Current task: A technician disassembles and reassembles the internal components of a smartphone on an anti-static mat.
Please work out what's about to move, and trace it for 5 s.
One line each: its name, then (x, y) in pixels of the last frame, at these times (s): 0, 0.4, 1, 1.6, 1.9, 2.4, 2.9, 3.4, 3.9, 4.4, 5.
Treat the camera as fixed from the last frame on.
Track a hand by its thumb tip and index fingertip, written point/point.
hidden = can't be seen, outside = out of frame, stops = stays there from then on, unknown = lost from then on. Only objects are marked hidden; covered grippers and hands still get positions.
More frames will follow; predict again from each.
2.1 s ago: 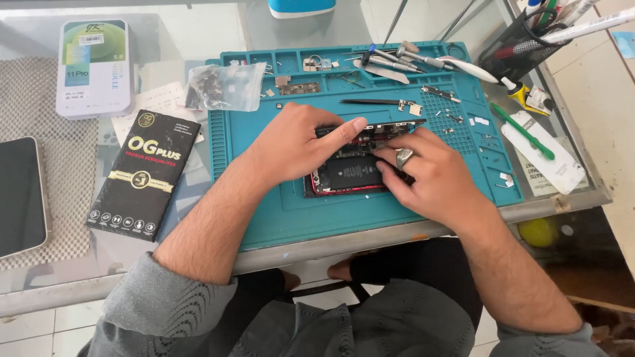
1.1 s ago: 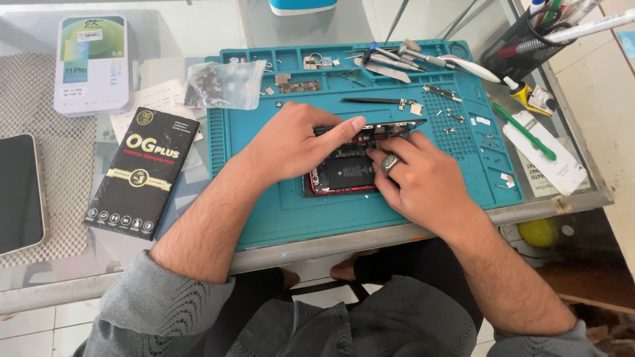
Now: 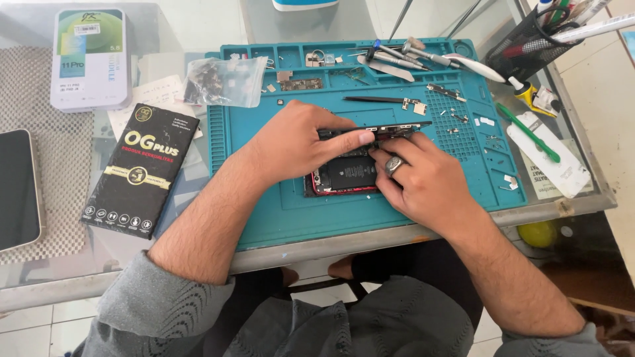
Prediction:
left hand: (370, 136)/(360, 129) (359, 136)/(363, 127) (356, 135)/(361, 123) (356, 134)/(359, 125) (358, 136)/(362, 126) stops
right hand: (379, 160)/(375, 158) (381, 161)/(375, 157) (377, 169)/(375, 156) (385, 157)/(383, 153) (392, 145)/(388, 139) (378, 151)/(374, 152) (379, 153)/(374, 155) (377, 152)/(379, 160) (382, 158)/(370, 155) (374, 165)/(384, 169) (375, 150)/(371, 151)

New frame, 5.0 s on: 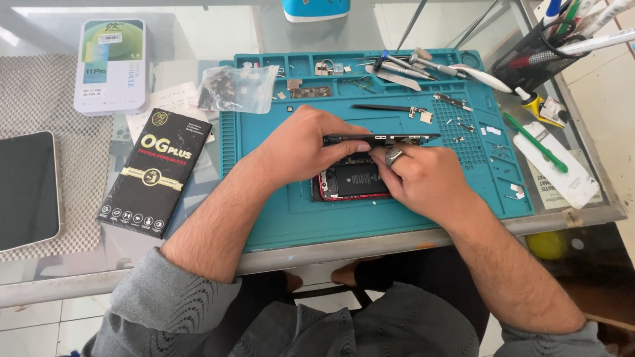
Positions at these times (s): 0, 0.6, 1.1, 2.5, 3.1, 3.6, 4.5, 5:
left hand: (365, 146)/(371, 132) (364, 145)/(372, 132) (366, 146)/(374, 133) (354, 152)/(376, 132) (349, 156)/(372, 132) (344, 156)/(370, 130) stops
right hand: (380, 158)/(376, 158) (381, 157)/(383, 166) (377, 168)/(385, 171) (362, 163)/(360, 160) (363, 166)/(377, 178) (364, 163)/(366, 168) (366, 168)/(369, 173) (365, 163)/(370, 168)

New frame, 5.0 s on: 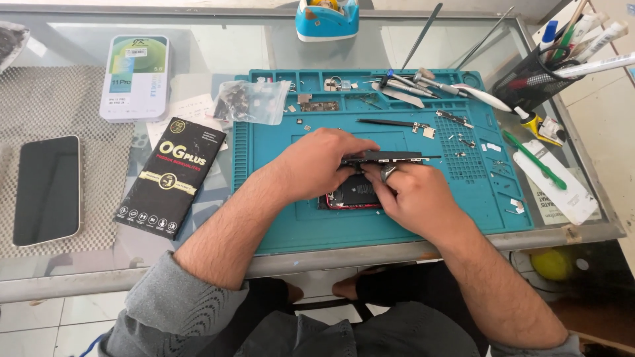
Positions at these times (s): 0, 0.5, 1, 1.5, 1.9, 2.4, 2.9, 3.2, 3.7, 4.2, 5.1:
small metal bracket: (425, 130) (425, 130) (425, 130) (425, 130) (425, 130) (425, 130) (425, 130) (425, 130) (428, 127) (416, 185) hidden
left hand: (350, 171)/(373, 143) (350, 171)/(373, 143) (350, 172)/(373, 143) (350, 172)/(374, 143) (349, 172)/(372, 143) (353, 172)/(374, 141) (384, 171)/(380, 146) (384, 159)/(381, 147) (381, 155)/(382, 147) (371, 149)/(374, 153) (376, 151)/(381, 148)
right hand: (370, 175)/(375, 179) (380, 179)/(370, 176) (376, 184)/(377, 183) (375, 183)/(384, 192) (371, 184)/(384, 192) (372, 192)/(372, 183) (490, 177)/(483, 167) (469, 172)/(467, 162) (430, 132)/(430, 120) (421, 189)/(421, 189) (370, 177)/(378, 182)

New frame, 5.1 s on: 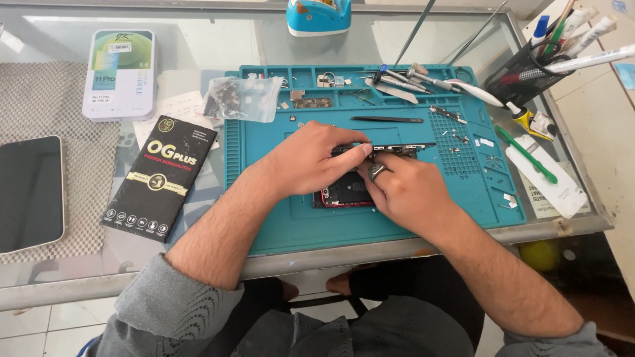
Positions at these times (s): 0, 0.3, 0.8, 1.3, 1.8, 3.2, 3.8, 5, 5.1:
silver precision screwdriver: (433, 81) (433, 81) (433, 81) (433, 81) (433, 81) (433, 81) hidden (465, 55) (522, 88)
left hand: (371, 147)/(376, 144) (371, 146)/(377, 145) (370, 148)/(374, 148) (369, 148)/(373, 151) (373, 150)/(371, 154) (371, 148)/(372, 150) (363, 145)/(363, 159) (366, 146)/(366, 154) (367, 143)/(367, 153)
right hand: (365, 174)/(373, 179) (366, 174)/(376, 178) (367, 178)/(377, 184) (365, 177)/(375, 181) (367, 181)/(373, 186) (385, 181)/(368, 178) (407, 85)/(402, 73) (465, 76)/(457, 66) (508, 99)/(501, 89)

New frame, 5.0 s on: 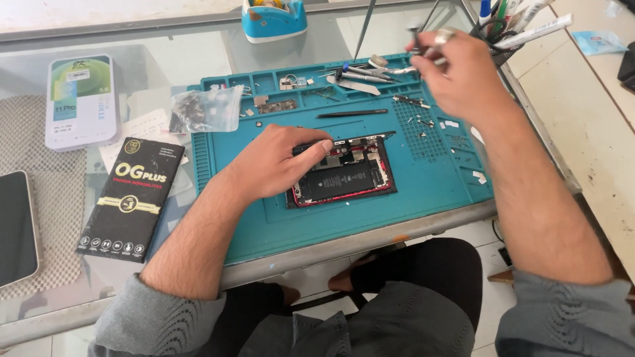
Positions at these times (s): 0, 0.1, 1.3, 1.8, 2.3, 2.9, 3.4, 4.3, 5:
silver precision screwdriver: (417, 42) (471, 67) (464, 134) (465, 132) (465, 132) (466, 134) (469, 134) (359, 137) (355, 137)
left hand: (327, 142)/(332, 150) (328, 139)/(333, 149) (328, 141)/(339, 139) (327, 139)/(338, 139) (329, 140)/(338, 140) (327, 139)/(337, 139) (327, 139)/(339, 138) (326, 137)/(330, 142) (324, 136)/(328, 142)
right hand: (418, 62)/(410, 53) (457, 80)/(450, 70) (438, 150)/(501, 107) (441, 146)/(505, 106) (438, 147)/(503, 107) (439, 149)/(503, 109) (440, 148)/(511, 110) (348, 159)/(375, 109) (345, 158)/(371, 112)

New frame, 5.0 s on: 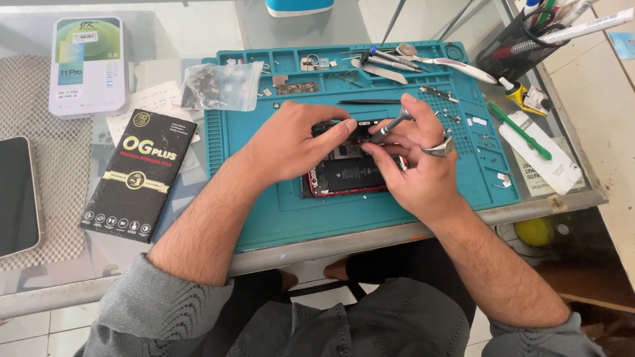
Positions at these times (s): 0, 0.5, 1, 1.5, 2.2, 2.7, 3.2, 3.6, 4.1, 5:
silver precision screwdriver: (389, 127) (388, 127) (388, 128) (388, 127) (383, 133) (386, 128) (384, 132) (384, 133) (378, 140) (534, 115)
right hand: (369, 149)/(407, 100) (368, 149)/(403, 103) (368, 148)/(404, 102) (367, 149)/(404, 101) (377, 147)/(396, 112) (373, 141)/(399, 109) (368, 149)/(394, 115) (374, 146)/(396, 110) (368, 151)/(385, 115) (501, 128)/(528, 104)

